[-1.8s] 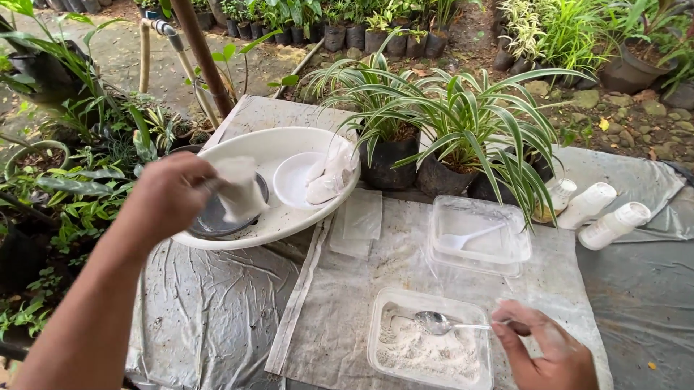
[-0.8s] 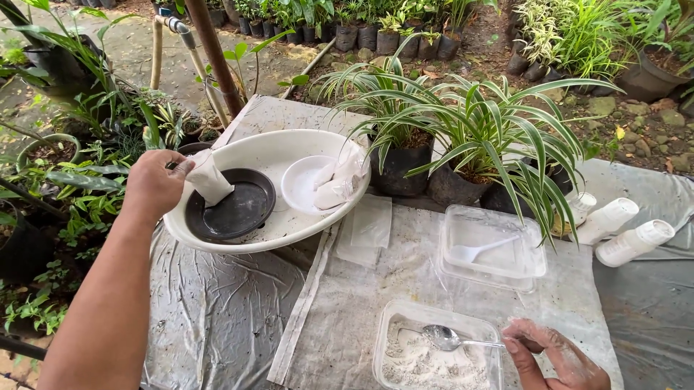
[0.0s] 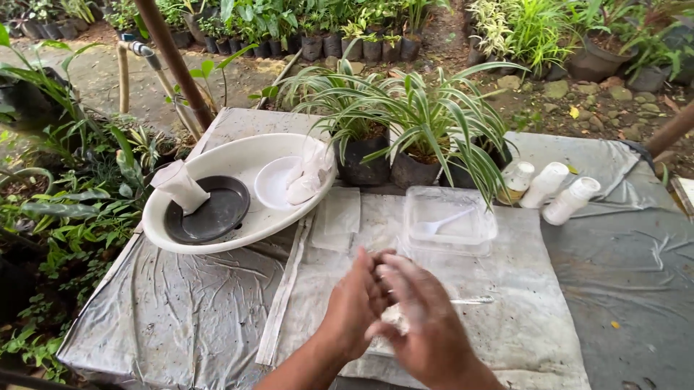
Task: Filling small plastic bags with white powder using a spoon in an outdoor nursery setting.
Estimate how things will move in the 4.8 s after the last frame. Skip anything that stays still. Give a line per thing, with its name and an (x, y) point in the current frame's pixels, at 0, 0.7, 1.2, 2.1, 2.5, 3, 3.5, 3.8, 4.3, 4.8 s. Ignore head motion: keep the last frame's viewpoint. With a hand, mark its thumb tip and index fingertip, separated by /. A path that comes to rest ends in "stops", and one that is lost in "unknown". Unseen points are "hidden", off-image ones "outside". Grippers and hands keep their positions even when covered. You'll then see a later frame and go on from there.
small white pouch: (342, 211) (342, 211) (342, 211) (343, 197) (340, 198) (365, 226) (372, 232) (382, 235) (382, 253) (392, 274)
left hand: (358, 250)/(397, 250) (357, 227)/(351, 225) (366, 224)/(348, 224) (329, 217)/(337, 216) (335, 210)/(336, 208) (369, 255)/(367, 248) (374, 259)/(376, 264) (385, 261)/(364, 210) (377, 256)/(380, 236) (392, 261)/(392, 257)
right hand: (368, 334)/(383, 268) (424, 274)/(439, 232) (444, 288)/(447, 261) (427, 289)/(425, 270) (425, 288)/(423, 270) (377, 262)/(381, 234) (379, 246)/(385, 228) (374, 249)/(376, 243) (379, 270)/(375, 260) (393, 325)/(401, 313)

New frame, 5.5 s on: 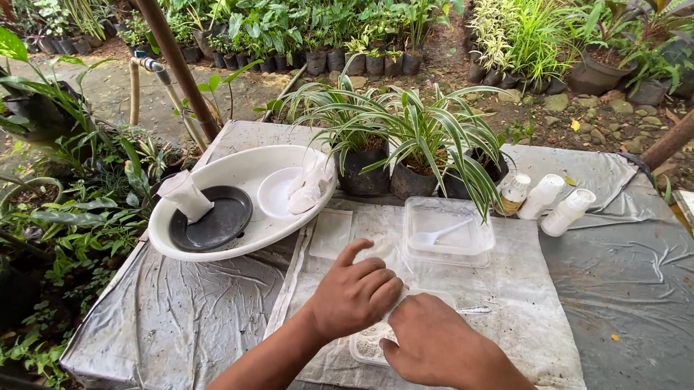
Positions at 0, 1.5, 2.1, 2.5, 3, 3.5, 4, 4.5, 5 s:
small white pouch: (397, 297) (347, 280) (340, 284) (338, 292) (338, 280) (330, 270) (334, 280) stops
metal spoon: (472, 311) (472, 311) (472, 311) (472, 311) (472, 311) (423, 287) (405, 274) (401, 283) (421, 290)
clear plastic tub of white powder: (399, 334) (399, 334) (399, 334) (409, 326) (407, 309) stops
left hand: (396, 279)/(390, 288) (361, 273)/(357, 271) (360, 295)/(352, 293) (359, 298)/(351, 306) (357, 284)/(349, 298) (356, 278)/(346, 275) (352, 285)/(348, 268) (355, 284)/(350, 267) (358, 285)/(350, 261)
right hand: (379, 345)/(408, 341) (415, 350)/(397, 298) (467, 345)/(487, 336) (450, 348)/(472, 342) (457, 316)/(476, 306) (450, 286)/(447, 282) (423, 285)/(414, 282) (416, 302)/(406, 299) (436, 298)/(426, 299)

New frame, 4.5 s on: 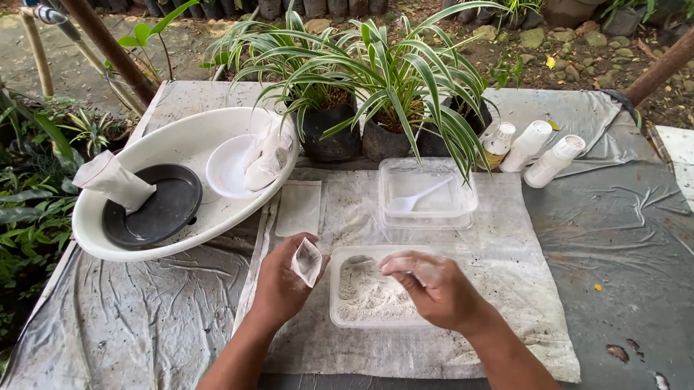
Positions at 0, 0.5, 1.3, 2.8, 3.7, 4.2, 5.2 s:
small white pouch: (307, 262) (308, 263) (310, 263) (314, 264) (314, 263) (292, 263) (302, 269)
metal spoon: (374, 266) (400, 281) (370, 283) (384, 268) (384, 269) (404, 268) (404, 268)
left hand: (327, 262)/(320, 243) (330, 264)/(318, 239) (324, 270)/(319, 243) (328, 273)/(324, 244) (329, 270)/(322, 242) (312, 259)/(302, 241) (324, 268)/(313, 249)
right hand: (394, 278)/(383, 275) (416, 274)/(404, 276) (395, 271)/(382, 271) (399, 265)/(394, 249) (397, 263)/(394, 248) (434, 203)/(445, 170) (655, 201)/(639, 187)

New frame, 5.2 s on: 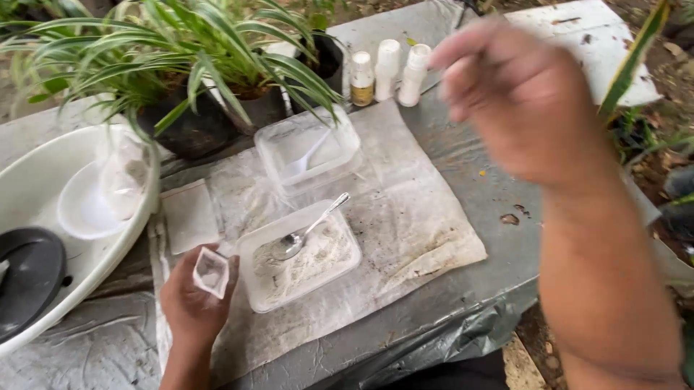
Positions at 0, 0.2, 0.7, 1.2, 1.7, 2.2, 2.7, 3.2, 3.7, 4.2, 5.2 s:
small white pouch: (211, 272) (214, 273) (216, 271) (219, 270) (232, 267) (242, 264) (217, 265) (206, 271) (214, 268) (213, 265) (228, 256)
metal spoon: (308, 230) (308, 230) (308, 230) (310, 231) (289, 230) (291, 234) (296, 236) (294, 238) (295, 238) (291, 240) (287, 242)
left hand: (236, 261)/(216, 248) (236, 259)/(219, 247) (240, 260)/(217, 246) (243, 260)/(221, 243) (254, 264)/(242, 245) (259, 261)/(243, 237) (241, 257)/(215, 235) (232, 259)/(221, 255) (238, 258)/(220, 239) (237, 257)/(221, 243) (241, 260)/(227, 233)
right hand: (443, 75)/(434, 67) (539, 62)/(524, 46) (314, 219)/(341, 195) (325, 221)/(336, 200) (297, 213)/(301, 217) (302, 225)/(304, 224) (308, 231)/(311, 226) (307, 233)/(310, 228) (307, 232)/(308, 228) (305, 228)/(306, 229) (298, 232)/(301, 233)

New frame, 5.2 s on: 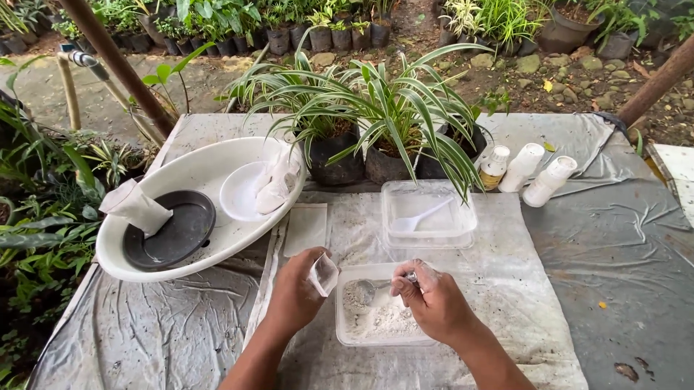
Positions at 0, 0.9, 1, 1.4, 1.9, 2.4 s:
small white pouch: (323, 275) (328, 275) (329, 275) (337, 285) (329, 277) (332, 281)
metal spoon: (383, 286) (394, 273) (388, 270) (355, 301) (386, 288) (375, 289)
left hand: (332, 283)/(331, 256) (335, 288)/(333, 252) (335, 289)/(332, 254) (342, 289)/(340, 273) (340, 287)/(335, 275) (347, 288)/(339, 275)
right hand: (397, 282)/(395, 284) (445, 257)/(434, 262) (433, 263)/(423, 267) (372, 312)/(360, 310) (412, 284)/(406, 289) (398, 283)/(392, 288)

